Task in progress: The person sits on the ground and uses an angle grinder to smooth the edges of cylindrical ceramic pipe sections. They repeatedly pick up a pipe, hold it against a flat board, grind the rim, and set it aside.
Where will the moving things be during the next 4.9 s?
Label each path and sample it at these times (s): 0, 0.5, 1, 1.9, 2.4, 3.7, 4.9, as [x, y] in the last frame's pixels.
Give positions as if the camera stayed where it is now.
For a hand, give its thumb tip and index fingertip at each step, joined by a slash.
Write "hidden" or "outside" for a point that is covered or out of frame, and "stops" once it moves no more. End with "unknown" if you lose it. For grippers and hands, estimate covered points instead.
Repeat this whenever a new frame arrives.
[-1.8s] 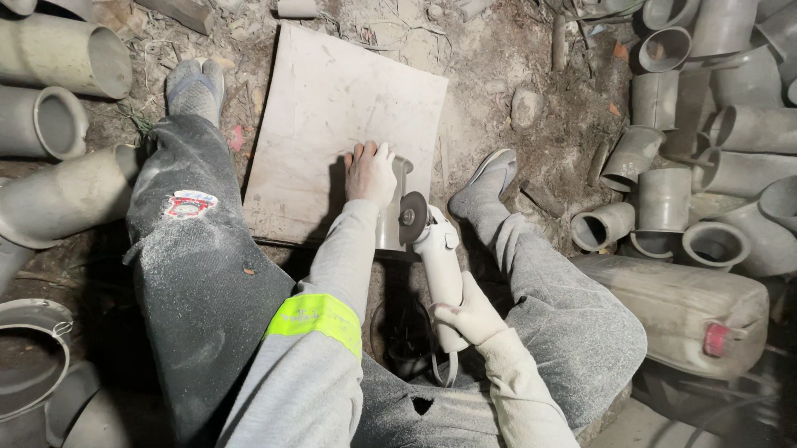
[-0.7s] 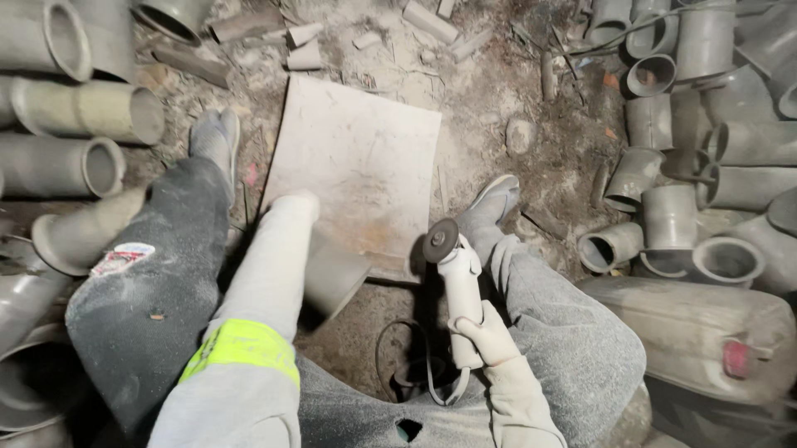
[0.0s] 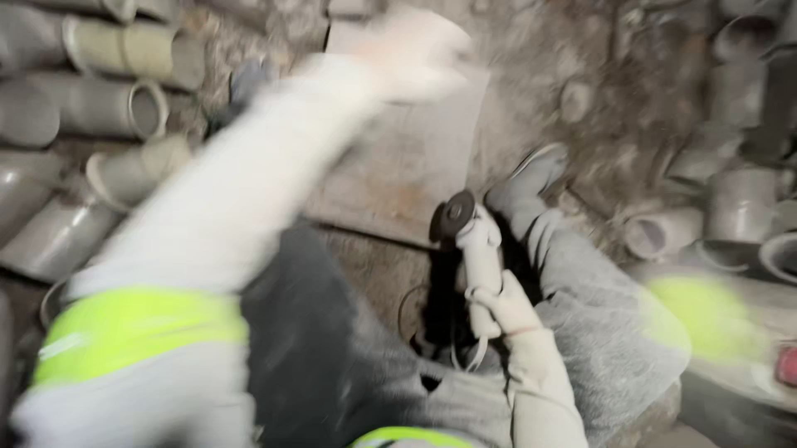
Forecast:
white angle grinder: [479, 261] [476, 262] [476, 263] [491, 243] [477, 183] [474, 197] [472, 227]
gray flanged pipe section: hidden [190, 377] [211, 354] [417, 197] stops
left hand: [455, 79]/[455, 65] [244, 424]/[254, 384] [231, 357]/[237, 349] [425, 151]/[419, 148] stops
right hand: [472, 292]/[483, 278] [468, 293]/[480, 281] [467, 294]/[483, 281] [476, 277]/[494, 263] [461, 216]/[486, 203] [462, 229]/[477, 213] [464, 263]/[479, 246]

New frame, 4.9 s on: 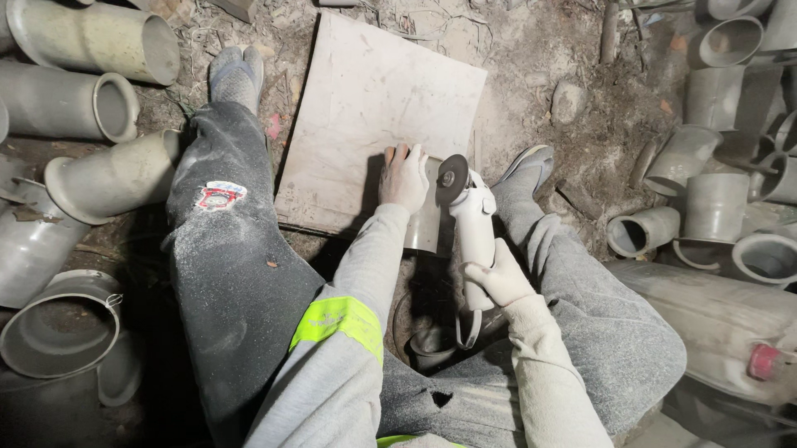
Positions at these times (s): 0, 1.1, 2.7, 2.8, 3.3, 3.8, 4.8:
white angle grinder: [472, 230] [471, 263] [480, 315] [473, 276] [465, 279] stops
gray flanged pipe section: hidden hidden hidden hidden outside outside [219, 279]
right hand: [465, 267]/[479, 249] [463, 301]/[475, 279] [465, 305]/[473, 283] [462, 309]/[473, 290] stops

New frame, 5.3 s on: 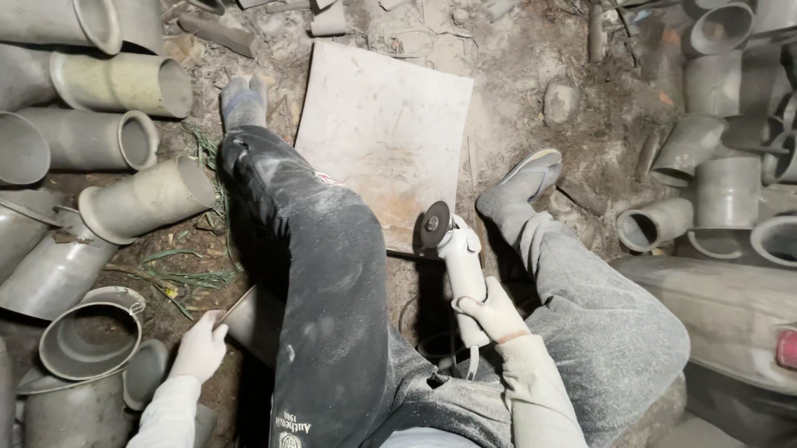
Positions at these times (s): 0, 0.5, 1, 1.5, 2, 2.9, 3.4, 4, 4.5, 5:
white angle grinder: [462, 271] [466, 262] [483, 226] [457, 171] [449, 168] [450, 172] [453, 184] [461, 201] [465, 216] [470, 229]
gray flanged pipe section: [253, 324] [325, 263] [404, 197] [404, 190] [402, 190] [401, 188] [401, 189] [404, 192] stops
right hand: [456, 302]/[470, 288] [459, 294]/[472, 282] [470, 262]/[490, 245] [449, 208]/[470, 189] [444, 202]/[465, 180] [446, 209]/[462, 184] [450, 221]/[466, 197] [463, 240]/[476, 217] [468, 253]/[481, 230] [472, 269]/[483, 242]

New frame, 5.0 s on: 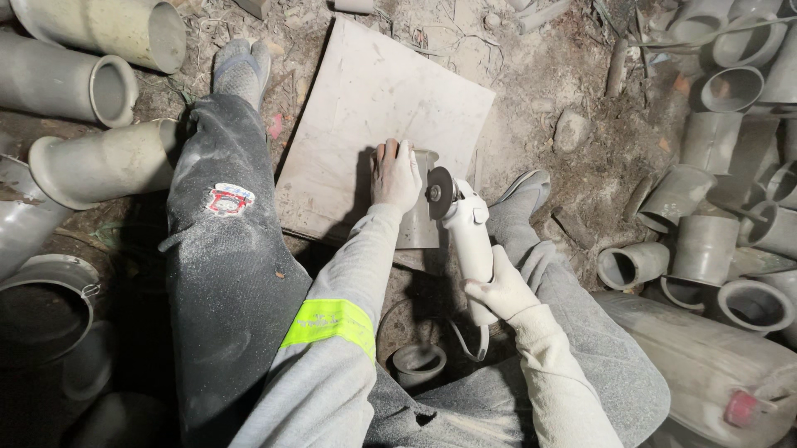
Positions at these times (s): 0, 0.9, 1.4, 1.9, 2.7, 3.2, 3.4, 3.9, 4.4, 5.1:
white angle grinder: [470, 244] [475, 274] [494, 282] [476, 270] [495, 242] [492, 235] [486, 236] [468, 232] [461, 199] [441, 168]
gray flanged pipe section: hidden hidden hidden hidden outside outside [83, 439] [337, 167] [394, 204] [395, 197]
left hand: [417, 144]/[415, 139] [421, 142]/[417, 140] [409, 141]/[409, 132] [514, 77]/[510, 69] outside/[152, 436] [132, 429]/[121, 418] [47, 412]/[38, 399] [282, 93]/[301, 79] [377, 141]/[382, 124] [379, 136]/[373, 126]
right hand: [465, 284]/[479, 258] [471, 320]/[482, 290] [487, 326]/[494, 295] [462, 294]/[475, 278] [486, 267]/[487, 258] [480, 265]/[480, 255] [476, 268]/[480, 255] [456, 266]/[464, 248] [450, 240]/[467, 213] [433, 205]/[452, 181]

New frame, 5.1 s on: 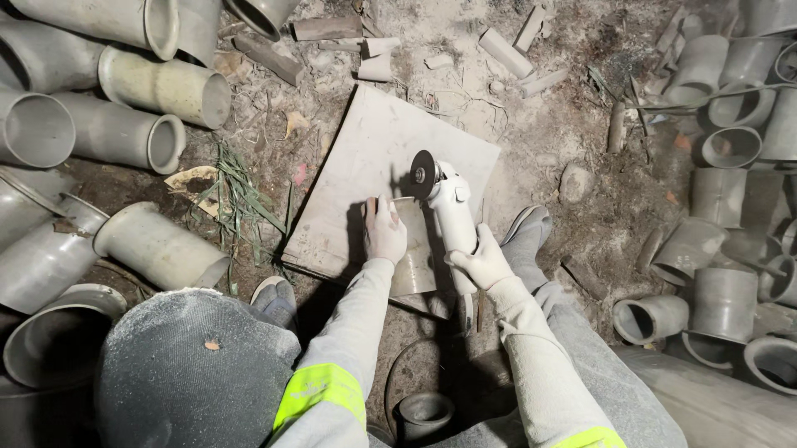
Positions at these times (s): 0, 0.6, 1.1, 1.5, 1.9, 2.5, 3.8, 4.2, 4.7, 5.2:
white angle grinder: [453, 220] [452, 224] [454, 231] [455, 237] [454, 243] [458, 258] [465, 297] [470, 315] [473, 341] [458, 330]
gray flanged pipe section: [408, 246] [408, 247] [407, 247] [407, 248] [404, 248] [404, 249] [403, 252] [405, 252] [410, 253] [313, 228]
left hand: [396, 191]/[390, 182] [396, 200]/[394, 187] [398, 199]/[396, 188] [397, 197]/[396, 190] [398, 196]/[395, 189] [398, 198]/[395, 188] [399, 199]/[394, 190] [399, 198]/[394, 193] [400, 201]/[398, 193] [278, 176]/[277, 180]
right hand: [445, 255]/[464, 232] [446, 261]/[463, 235] [448, 270]/[464, 239] [451, 276]/[466, 249] [450, 282]/[465, 256] [457, 299]/[469, 270] [465, 346]/[477, 316] [469, 363]/[479, 330] [474, 387]/[478, 346] [457, 363]/[467, 337]

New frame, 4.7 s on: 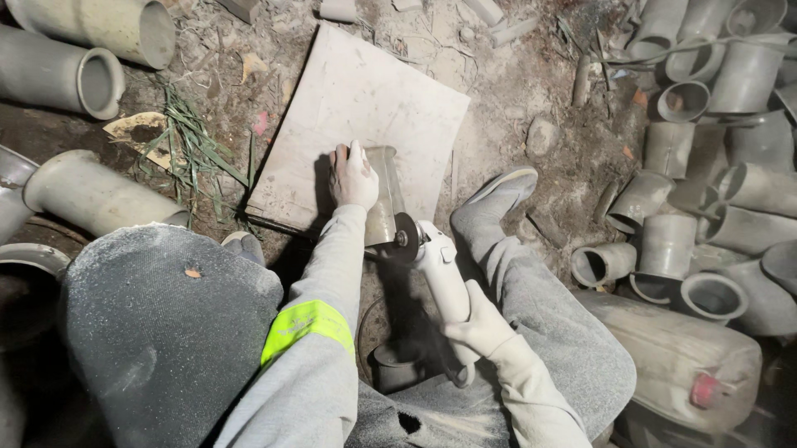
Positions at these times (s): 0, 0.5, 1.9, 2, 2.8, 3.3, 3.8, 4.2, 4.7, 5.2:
white angle grinder: [443, 284] [429, 277] [429, 261] [432, 257] [447, 216] [438, 182] [439, 185] [440, 189] [441, 193] [441, 204]
gray flanged pipe section: [380, 197] [275, 169] hidden hidden hidden hidden hidden hidden hidden hidden
gray flanged pipe section: [100, 195] [100, 195] [186, 193] [185, 173] [391, 201] stops
left hand: [369, 145]/[366, 137] [235, 115]/[234, 122] [135, 167]/[133, 156] [143, 137]/[139, 119] [389, 146]/[386, 137] [395, 154]/[393, 142] [396, 157]/[394, 145] [397, 155]/[395, 143] [397, 156]/[396, 145] [399, 158]/[397, 139]
right hand: [444, 325]/[447, 288] [428, 307]/[438, 284] [426, 290]/[437, 274] [427, 284]/[437, 269] [439, 253]/[455, 236] [427, 215]/[447, 198] [431, 220]/[447, 200] [434, 225]/[449, 207] [433, 229]/[448, 208] [435, 240]/[449, 219]

